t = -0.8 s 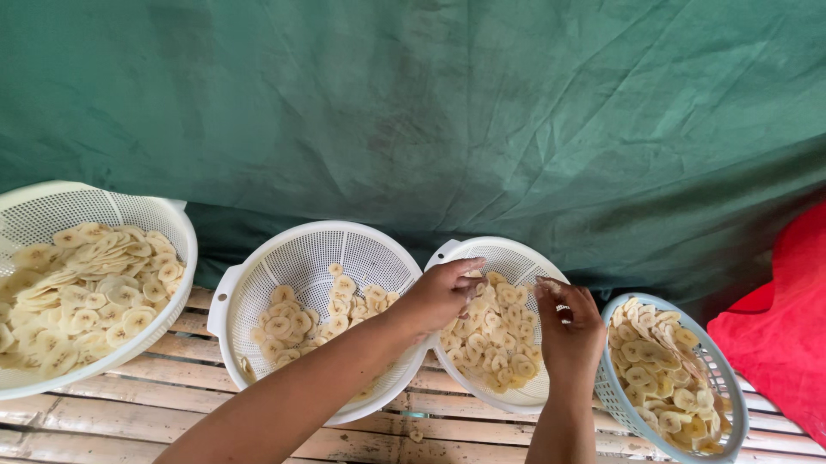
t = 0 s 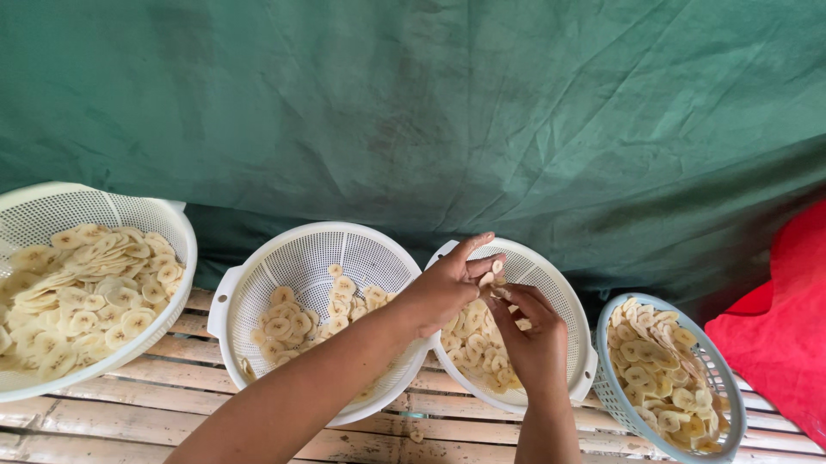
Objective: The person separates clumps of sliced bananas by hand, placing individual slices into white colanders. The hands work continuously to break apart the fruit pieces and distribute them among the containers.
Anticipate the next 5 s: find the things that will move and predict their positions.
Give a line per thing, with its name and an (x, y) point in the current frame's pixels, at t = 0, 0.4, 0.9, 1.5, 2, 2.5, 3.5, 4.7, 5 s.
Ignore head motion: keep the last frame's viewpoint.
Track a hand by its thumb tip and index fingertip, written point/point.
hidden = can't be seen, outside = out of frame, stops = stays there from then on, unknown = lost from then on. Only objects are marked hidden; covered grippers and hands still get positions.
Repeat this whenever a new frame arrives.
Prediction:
clump of banana slices: hidden hidden hidden (374, 342) (386, 342) (383, 313) (390, 276) (397, 301) (403, 306)
small bunch of banana slices: (490, 276) (513, 288) (549, 283) hidden hidden hidden hidden hidden hidden
left hand: (475, 293)/(490, 238) (496, 287)/(495, 228) (517, 285)/(514, 210) (358, 348)/(371, 319) (369, 370)/(375, 344) (381, 300)/(384, 293) (376, 274)/(389, 257) (400, 310)/(408, 285) (405, 315)/(414, 291)
right hand: (493, 300)/(496, 285) (516, 293)/(515, 282) (534, 286)/(537, 282) (418, 312)/(425, 290) (416, 316)/(421, 294) (409, 315)/(410, 293) (489, 284)/(492, 278) (425, 314)/(408, 288) (437, 298)/(425, 282)

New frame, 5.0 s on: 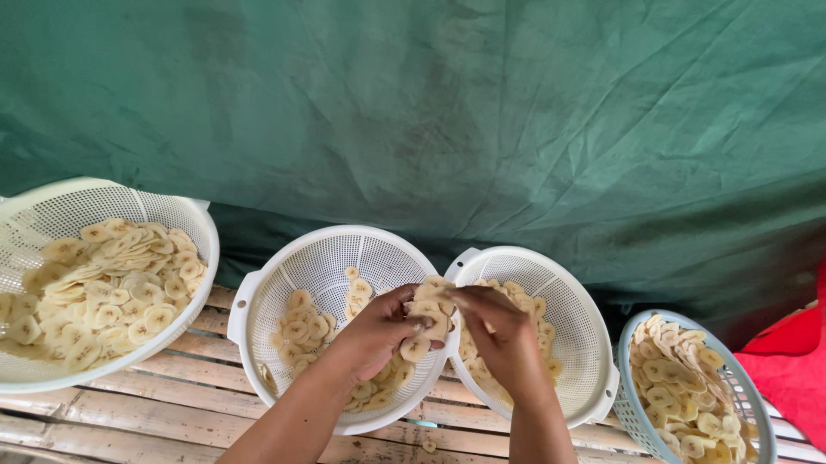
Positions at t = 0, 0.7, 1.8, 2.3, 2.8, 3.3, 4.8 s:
clump of banana slices: (427, 313) (430, 308) (420, 284) (433, 289) (433, 294) (427, 289) (427, 291)
left hand: (428, 322)/(439, 297) (413, 308)/(430, 289) (405, 292)/(421, 269) (411, 313)/(428, 279) (413, 314)/(427, 282) (411, 305)/(424, 278) (424, 311)/(424, 281)
right hand: (463, 307)/(451, 290) (439, 328)/(447, 301) (431, 330)/(437, 323) (457, 315)/(456, 296) (481, 300)/(473, 280) (443, 317)/(444, 292) (438, 322)/(436, 298)

